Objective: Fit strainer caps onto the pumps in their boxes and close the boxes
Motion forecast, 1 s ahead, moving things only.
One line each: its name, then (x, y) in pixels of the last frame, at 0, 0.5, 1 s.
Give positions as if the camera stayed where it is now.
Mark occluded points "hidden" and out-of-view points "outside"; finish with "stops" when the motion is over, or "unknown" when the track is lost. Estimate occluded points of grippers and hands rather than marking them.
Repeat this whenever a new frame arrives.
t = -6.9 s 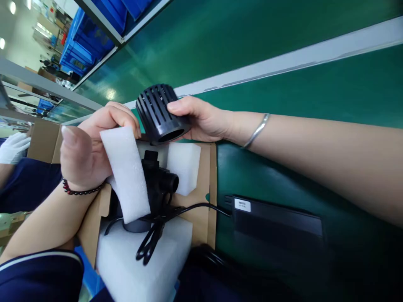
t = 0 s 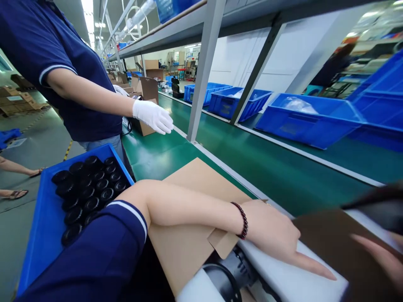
white foam pad: (295, 273) (289, 273) (284, 273)
brown cardboard pump box with half-open lid: hidden (220, 147) (173, 133)

